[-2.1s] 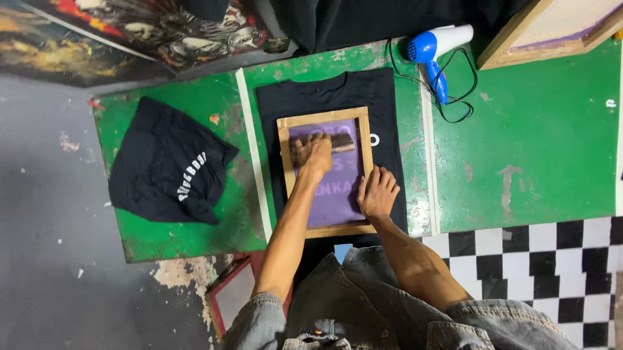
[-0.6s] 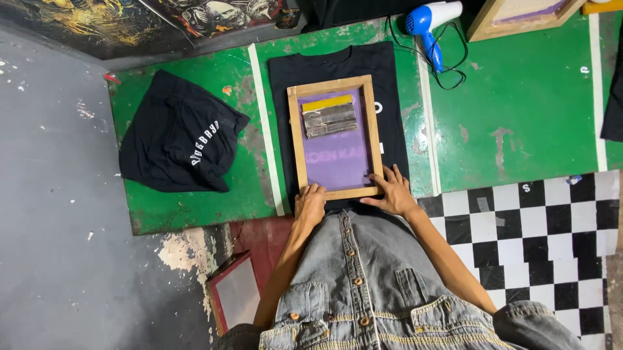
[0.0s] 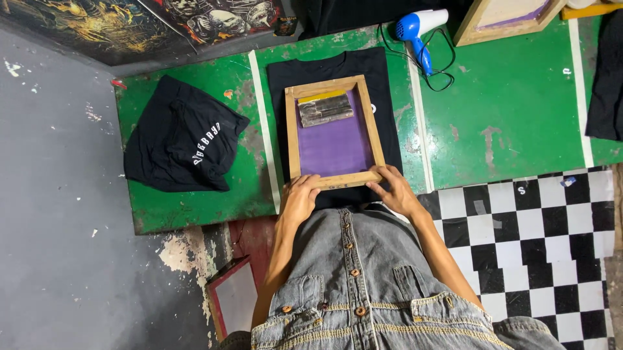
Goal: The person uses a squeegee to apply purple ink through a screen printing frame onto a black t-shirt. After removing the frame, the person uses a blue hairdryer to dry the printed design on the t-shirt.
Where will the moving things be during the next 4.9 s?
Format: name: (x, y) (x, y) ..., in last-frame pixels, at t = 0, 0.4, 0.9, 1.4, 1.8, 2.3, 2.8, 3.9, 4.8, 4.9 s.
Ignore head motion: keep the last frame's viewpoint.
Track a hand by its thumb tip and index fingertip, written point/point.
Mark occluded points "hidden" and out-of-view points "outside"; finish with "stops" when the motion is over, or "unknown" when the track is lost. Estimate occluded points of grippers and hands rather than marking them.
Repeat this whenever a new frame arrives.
wooden screen printing frame with purple mesh: (333, 132) (335, 132) (342, 126) (346, 127) (342, 135) (340, 128) stops
squeegee with yellow blade: (325, 108) (325, 108) (325, 108) (325, 108) (325, 108) (336, 105) (333, 103) (337, 92) (343, 166) (341, 150)
left hand: (319, 191)/(319, 177) (320, 188)/(320, 174) (323, 181)/(325, 170) (331, 188)/(330, 178) (332, 197)/(329, 188) (330, 133)/(335, 105) (339, 123)/(335, 101) (338, 109)/(338, 105) (347, 187)/(341, 182) (346, 168)/(338, 162)
right hand: (369, 184)/(369, 170) (371, 182)/(370, 166) (379, 160)/(393, 143) (379, 166)/(388, 159) (380, 175)/(387, 167) (380, 143)/(384, 136) stops

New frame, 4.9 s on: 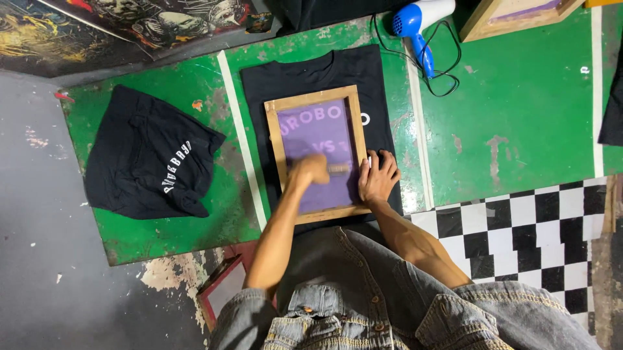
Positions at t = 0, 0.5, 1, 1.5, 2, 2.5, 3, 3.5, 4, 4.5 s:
squeegee with yellow blade: (320, 170) (313, 126) (325, 200) (314, 126) (323, 189) (321, 192) (310, 121) (321, 204) (317, 122) (314, 125)
left hand: (328, 182)/(319, 172) (317, 132)/(315, 117) (334, 215)/(329, 192) (321, 138)/(317, 122) (328, 197)/(326, 175) (327, 202)/(323, 193) (313, 126)/(310, 108) (327, 213)/(324, 194) (321, 130)/(319, 115) (318, 157)/(317, 113)

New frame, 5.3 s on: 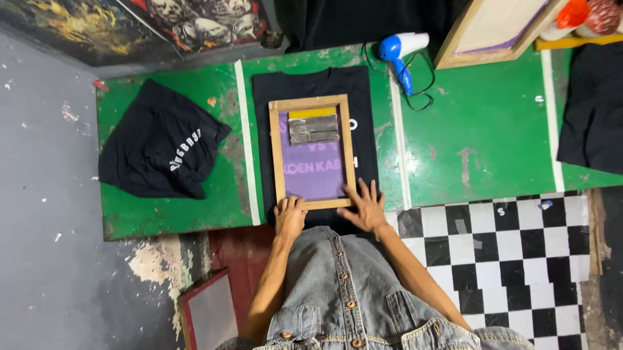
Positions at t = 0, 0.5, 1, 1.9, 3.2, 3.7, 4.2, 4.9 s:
squeegee with yellow blade: (313, 126) (313, 126) (313, 126) (313, 126) (320, 112) (319, 108) (326, 176) (320, 109)
left hand: (307, 213)/(303, 201) (305, 213)/(302, 202) (308, 209)/(305, 196) (310, 217)/(308, 206) (308, 136)/(320, 113) (316, 124)/(324, 105) (324, 192)/(332, 171) (320, 121)/(320, 112)
right hand: (336, 213)/(344, 187) (351, 211)/(348, 197) (352, 207)/(352, 191) (355, 190)/(365, 181) (358, 158)/(360, 153) (358, 158)/(360, 153) (364, 158)/(366, 152) (365, 161)/(365, 152)

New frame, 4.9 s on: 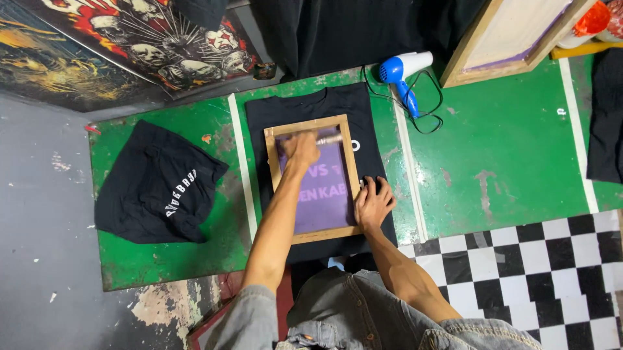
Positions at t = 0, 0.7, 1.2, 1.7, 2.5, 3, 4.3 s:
squeegee with yellow blade: (312, 142) (321, 228) (310, 139) (321, 227) (311, 146) (320, 200) (317, 174)
left hand: (316, 149)/(316, 139) (323, 237)/(328, 218) (312, 151)/(316, 131) (321, 238)/(327, 216) (312, 154)/(318, 139) (321, 213)/(326, 187) (319, 187)/(321, 163)

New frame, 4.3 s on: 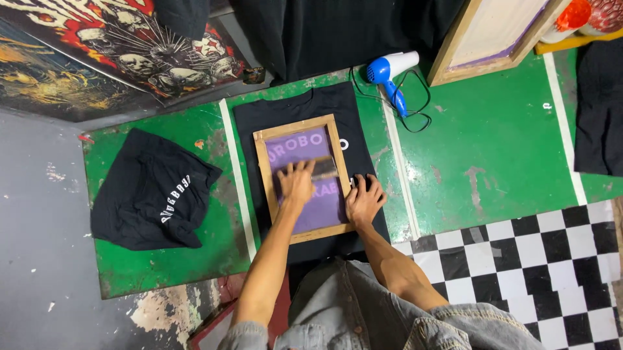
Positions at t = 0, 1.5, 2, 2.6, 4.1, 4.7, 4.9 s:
squeegee with yellow blade: (309, 172) (285, 153) stops
left hand: (311, 185)/(313, 162) (293, 204)/(293, 170) (294, 243)/(297, 227) (291, 239)/(291, 230) (290, 242)/(292, 229) (297, 239)/(295, 232) (288, 218)/(285, 209)
right hand: (357, 188)/(357, 177) (353, 190)/(353, 177) (351, 187)/(353, 175) (355, 231)/(344, 204) (334, 236)/(335, 222) (337, 234)/(344, 227) (334, 204)/(345, 195)

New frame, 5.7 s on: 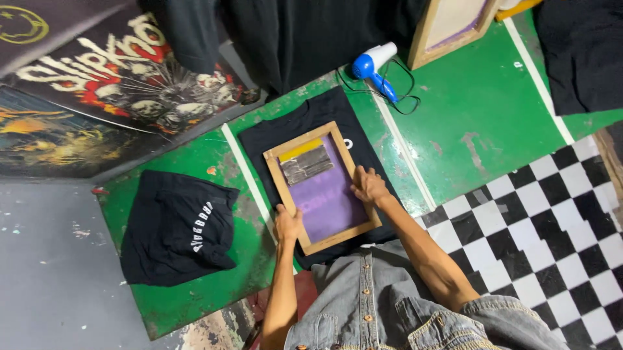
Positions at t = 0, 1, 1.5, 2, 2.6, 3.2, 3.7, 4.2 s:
wooden screen printing frame with purple mesh: (322, 188) (474, 133) (485, 127) (486, 122) (504, 107) stops
blue and white hairdryer: (373, 66) (373, 66) (373, 66) (373, 66) (388, 73) (387, 87) (385, 89) (369, 94)
left hand: (298, 208)/(284, 208) (430, 164)/(416, 168) (439, 160)/(423, 164) (441, 153)/(423, 159) (395, 165)/(395, 167) (377, 188)/(377, 187) (383, 118)/(364, 117) (375, 120)/(362, 118)
right hand: (351, 189)/(359, 174) (493, 136)/(502, 131) (497, 134)/(505, 129) (495, 134)/(503, 121) (390, 118)/(396, 105) (391, 126)/(392, 122) (402, 161)/(398, 170) (447, 157)/(438, 161)

